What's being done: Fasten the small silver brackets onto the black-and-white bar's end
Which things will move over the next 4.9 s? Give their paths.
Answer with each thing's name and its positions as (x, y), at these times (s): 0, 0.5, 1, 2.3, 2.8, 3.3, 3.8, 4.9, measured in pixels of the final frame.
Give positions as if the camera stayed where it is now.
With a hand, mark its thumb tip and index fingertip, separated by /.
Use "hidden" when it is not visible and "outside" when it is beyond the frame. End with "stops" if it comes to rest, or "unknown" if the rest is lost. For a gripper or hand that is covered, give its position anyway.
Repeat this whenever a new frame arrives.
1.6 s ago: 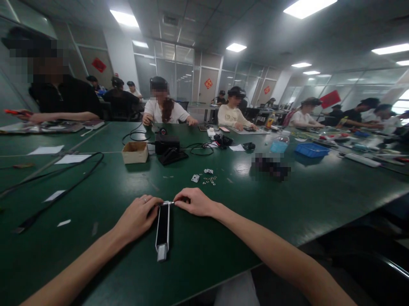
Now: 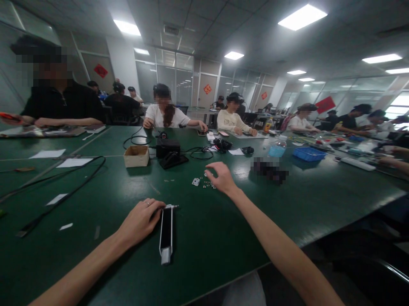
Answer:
right hand: (208, 173)/(207, 168) (266, 171)/(290, 166) (272, 171)/(289, 172) unknown

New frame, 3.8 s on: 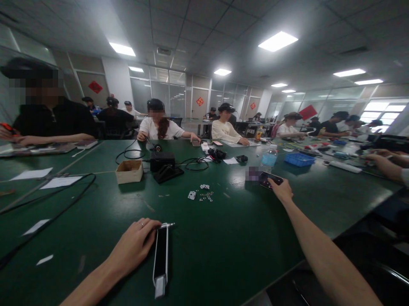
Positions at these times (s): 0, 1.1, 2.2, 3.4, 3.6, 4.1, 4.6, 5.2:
right hand: (269, 180)/(280, 180) (191, 204)/(188, 199) (205, 199)/(203, 201) (282, 179)/(284, 182) (266, 178)/(273, 173) (198, 196)/(199, 194) (205, 199)/(202, 198) (208, 197)/(206, 199)

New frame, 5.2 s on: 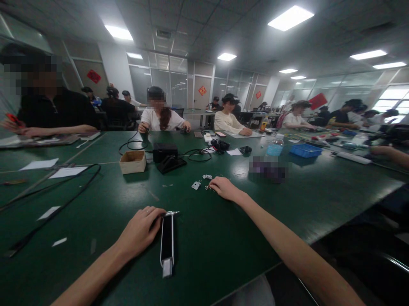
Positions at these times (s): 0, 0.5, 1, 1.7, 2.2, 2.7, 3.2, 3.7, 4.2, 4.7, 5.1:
black-and-white bar: (167, 242) (168, 243) (168, 242) (167, 241) (168, 236) (172, 245) (174, 242) stops
right hand: (211, 185)/(209, 188) (216, 187)/(214, 187) (212, 189)/(213, 190) (212, 189)/(212, 190) (202, 187)/(201, 190) (183, 210)/(179, 210) (184, 216)/(179, 214) (182, 217)/(177, 214) (179, 219)/(175, 215) (180, 218)/(178, 216) (180, 218)/(179, 216)

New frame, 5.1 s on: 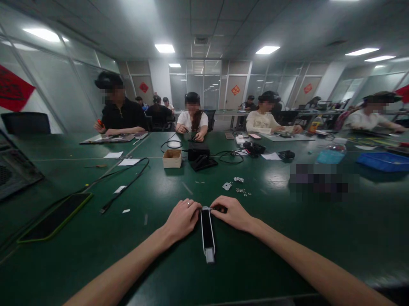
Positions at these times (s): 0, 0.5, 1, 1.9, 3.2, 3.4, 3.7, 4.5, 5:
black-and-white bar: (207, 234) (206, 232) (207, 234) (207, 234) (207, 231) (207, 234) (208, 234) (208, 233) (216, 238)
right hand: (212, 211)/(210, 210) (220, 207)/(217, 201) (252, 190)/(250, 191) (241, 187)/(239, 189) (218, 207)/(215, 205) (216, 211)/(215, 210) (216, 211)/(215, 211) (215, 211)/(214, 211) (216, 212)/(216, 213)

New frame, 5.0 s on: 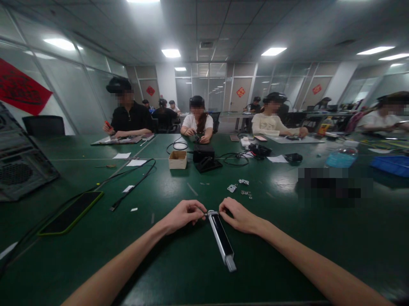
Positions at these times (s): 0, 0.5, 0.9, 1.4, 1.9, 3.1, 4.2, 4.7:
black-and-white bar: (221, 239) (215, 239) (211, 235) (204, 225) (201, 229) (229, 232) (235, 234) (231, 228)
left hand: (205, 215)/(207, 214) (206, 209)/(207, 209) (204, 206)/(203, 206) (199, 202)/(198, 197) (200, 203)/(198, 200) (212, 229)/(215, 234) (220, 244)/(217, 243) (213, 239)/(218, 237)
right hand: (221, 213)/(221, 214) (221, 211)/(220, 213) (216, 208)/(218, 210) (218, 205)/(217, 205) (215, 210)/(217, 209) (215, 212)/(216, 213) (215, 216)/(218, 220) (213, 210)/(218, 216)

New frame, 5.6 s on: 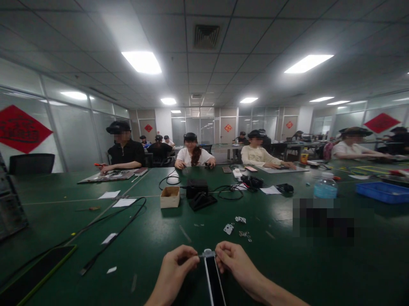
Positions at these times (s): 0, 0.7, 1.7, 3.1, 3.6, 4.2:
black-and-white bar: (213, 279) (215, 301) stops
left hand: (200, 258)/(197, 259) (204, 267)/(205, 265) (202, 269)/(203, 267) (204, 267)/(205, 266) stops
right hand: (214, 248)/(215, 256) (215, 264)/(214, 262) (218, 268)/(216, 264) (217, 268)/(216, 261) (229, 245)/(228, 239) (250, 229)/(247, 229)

